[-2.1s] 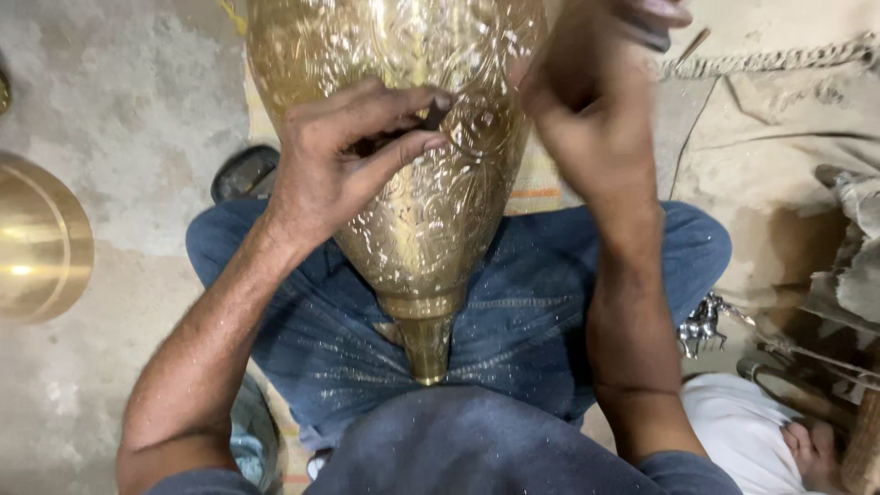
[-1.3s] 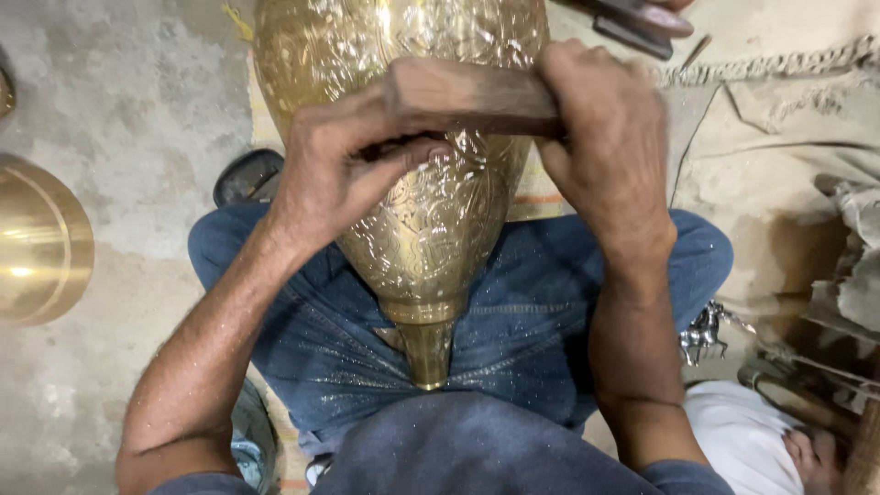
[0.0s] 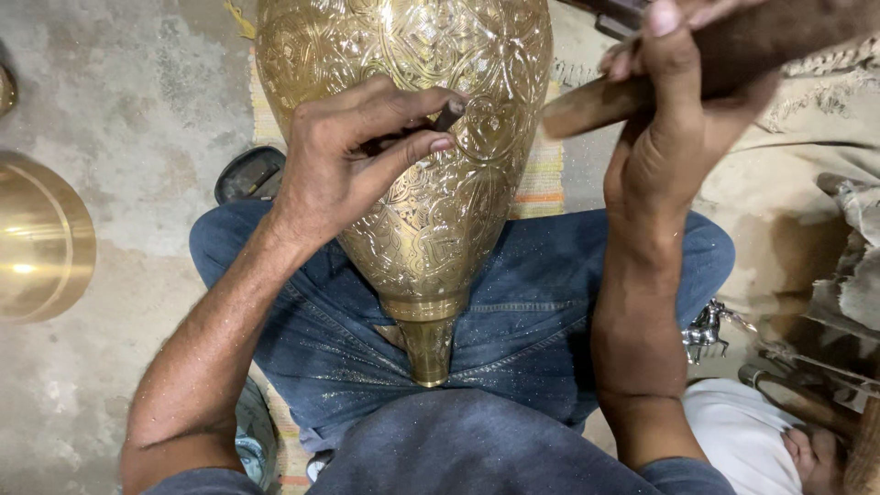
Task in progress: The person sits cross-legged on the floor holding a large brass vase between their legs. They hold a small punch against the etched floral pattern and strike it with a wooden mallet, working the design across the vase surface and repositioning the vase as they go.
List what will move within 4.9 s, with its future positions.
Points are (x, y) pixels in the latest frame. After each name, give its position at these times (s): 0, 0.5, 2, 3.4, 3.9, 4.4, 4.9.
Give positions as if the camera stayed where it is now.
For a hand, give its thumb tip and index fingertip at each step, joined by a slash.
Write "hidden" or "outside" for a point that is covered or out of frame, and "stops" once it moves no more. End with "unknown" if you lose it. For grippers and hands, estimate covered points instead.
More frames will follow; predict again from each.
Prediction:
small metal punch: (445, 118) (445, 119) (368, 68) (454, 116) (460, 109) stops
wooden mallet stick: (708, 62) (634, 46) (551, 56) (533, 93) (619, 61) (572, 85) (630, 61)
left hand: (439, 149)/(440, 102) (441, 149)/(437, 108) (393, 97)/(378, 63) (448, 144)/(452, 111) (450, 139)/(457, 97) (451, 142)/(458, 104) (450, 137)/(458, 96)
right hand: (641, 40)/(692, 11) (582, 71)/(599, 51) (574, 74)/(583, 38) (562, 89)/(574, 84) (579, 81)/(607, 46) (556, 97)/(570, 92) (571, 68)/(608, 40)

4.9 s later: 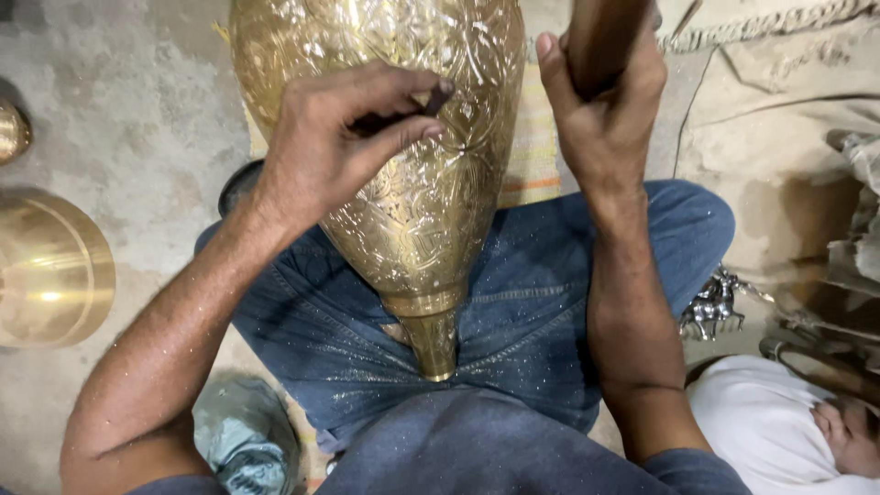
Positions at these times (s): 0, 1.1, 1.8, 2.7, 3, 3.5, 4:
wooden mallet stick: (605, 34) (602, 39) (545, 46) (514, 79) (522, 63) (568, 55) (588, 49)
right hand: (547, 48)/(580, 15) (550, 53)/(575, 31) (536, 70)/(565, 35) (548, 70)/(553, 68) (541, 65)/(561, 39) (533, 64)/(550, 59) (527, 77)/(548, 58)

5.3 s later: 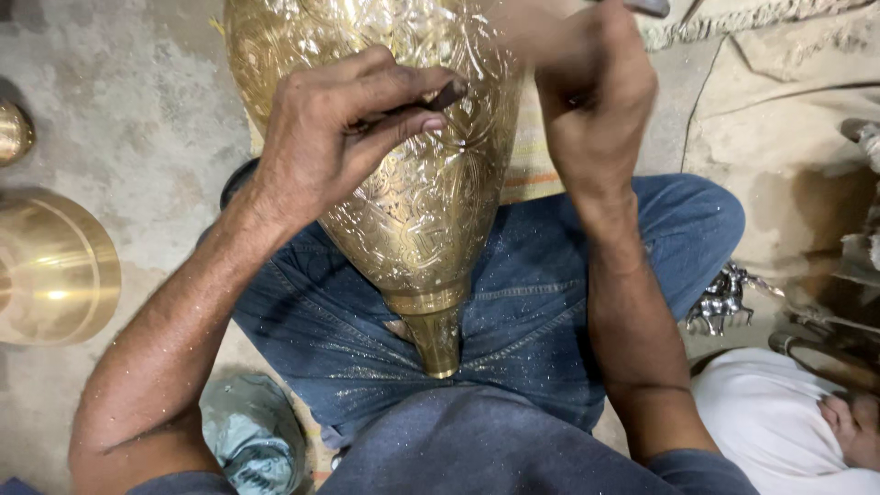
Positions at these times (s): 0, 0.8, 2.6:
small metal punch: (444, 98) hidden (378, 81)
wooden mallet stick: (550, 39) (509, 77) hidden
left hand: (435, 128)/(438, 87) (435, 123)/(440, 83) (400, 103)/(373, 73)
right hand: (550, 51)/(565, 35) (546, 48)/(547, 53) unknown

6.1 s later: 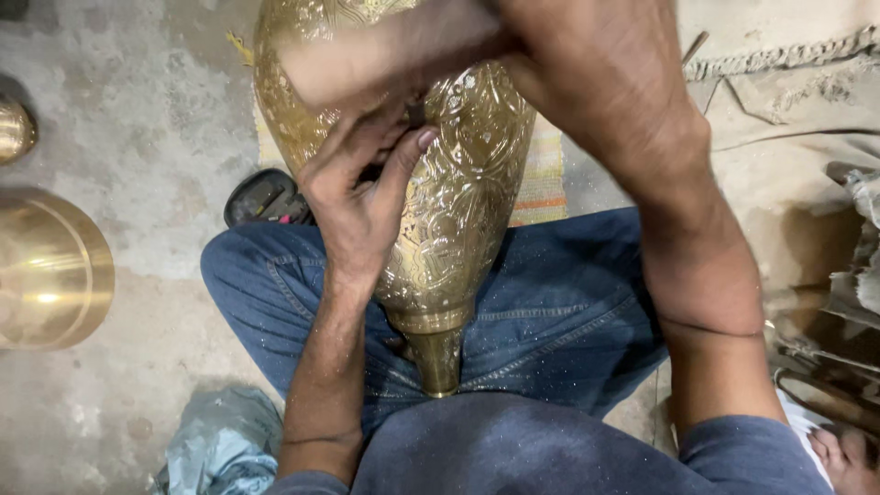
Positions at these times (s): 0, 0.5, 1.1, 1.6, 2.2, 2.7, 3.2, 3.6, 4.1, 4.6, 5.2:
small metal punch: (415, 113) (409, 92) (418, 95) (410, 84) (446, 89) (443, 92) (443, 89) (453, 80) stops
wooden mallet stick: (433, 41) (513, 11) (521, 37) (519, 22) (562, 39) (530, 69) (515, 65) (613, 45) (607, 47) (541, 42) (655, 74)
left hand: (425, 138)/(405, 109) (411, 118)/(395, 84) (428, 123)/(416, 95) (423, 114)/(416, 81) (440, 123)/(440, 82) (441, 114)/(443, 70) (441, 111)/(445, 72) (444, 111)/(448, 71) (444, 115)/(447, 74) (447, 117)/(448, 77) (447, 113)/(453, 72)
right hand: (508, 45)/(504, 10) (548, 32)/outside (553, 41)/(570, 17) (541, 58)/outside (584, 52)/(612, 3) (548, 70)/(562, 56) (542, 69)/(551, 54) (560, 35)/(586, 25) (566, 34)/(609, 3) (593, 55)/(590, 27) (631, 18)/(644, 17)

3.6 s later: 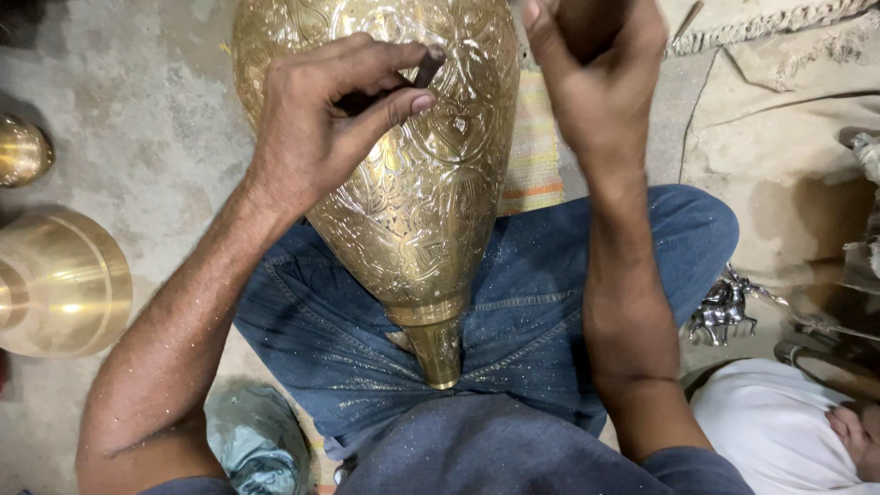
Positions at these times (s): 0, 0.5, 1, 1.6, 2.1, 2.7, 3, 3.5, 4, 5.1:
large engraved brass vase: (399, 157) (399, 157) (399, 157) (399, 157) (399, 157) (399, 157) (399, 157) (399, 157) (389, 147) (378, 140)
small metal punch: (428, 70) (428, 69) (429, 73) (432, 69) (426, 77) (423, 74) (425, 73) (430, 77) (174, 44) (282, 84)
wooden mallet stick: (588, 22) (584, 25) (518, 25) (631, 48) (503, 54) (506, 40) (508, 51) (518, 53) (575, 11) (492, 29)
left hand: (422, 102)/(422, 62) (421, 106)/(421, 65) (424, 108)/(422, 68) (424, 104)/(426, 62) (426, 104)/(429, 60) (419, 101)/(418, 63) (421, 106)/(417, 63) (432, 101)/(435, 54) (220, 62)/(204, 32) (307, 85)/(279, 56)
right hand: (534, 16)/(559, 3) (541, 15)/outside (573, 34)/(565, 6) outside (559, 48)/(551, 41) (542, 39)/(553, 41) (556, 34)/(561, 23) (549, 55)/(559, 40) (559, 44)/outside (457, 111)/(489, 27)

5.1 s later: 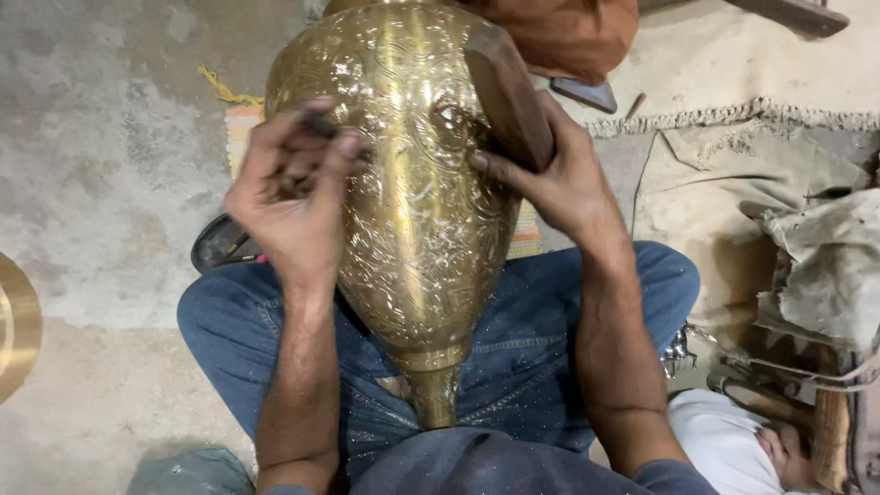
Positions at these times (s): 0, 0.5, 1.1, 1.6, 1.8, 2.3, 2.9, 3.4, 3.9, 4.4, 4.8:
small metal punch: (322, 127) (432, 112) (438, 123) (441, 125) (442, 123) (436, 127) (439, 137) (440, 139) (429, 117) stops
wooden mallet stick: (512, 99) (523, 30) (483, 47) (559, 53) (482, 61) (502, 51) (508, 87) (477, 90) (485, 68) (535, 42) (561, 53)
left hand: (346, 130)/(323, 100) (428, 131)/(424, 93) (445, 154)/(433, 113) (445, 157)/(432, 124) (444, 155)/(429, 119) (442, 151)/(430, 116) (444, 155)/(430, 129) (444, 161)/(431, 132) (430, 144)/(421, 103) stops
right hand: (476, 166)/(504, 96) (522, 67)/outside (521, 67)/(534, 22) (526, 71)/(544, 31) (525, 80)/(541, 25) (527, 83)/(550, 38) (540, 83)/(559, 58) (529, 105)/(539, 58) (517, 88)/(508, 37) (560, 44)/(580, 27) (527, 62)/(546, 18)

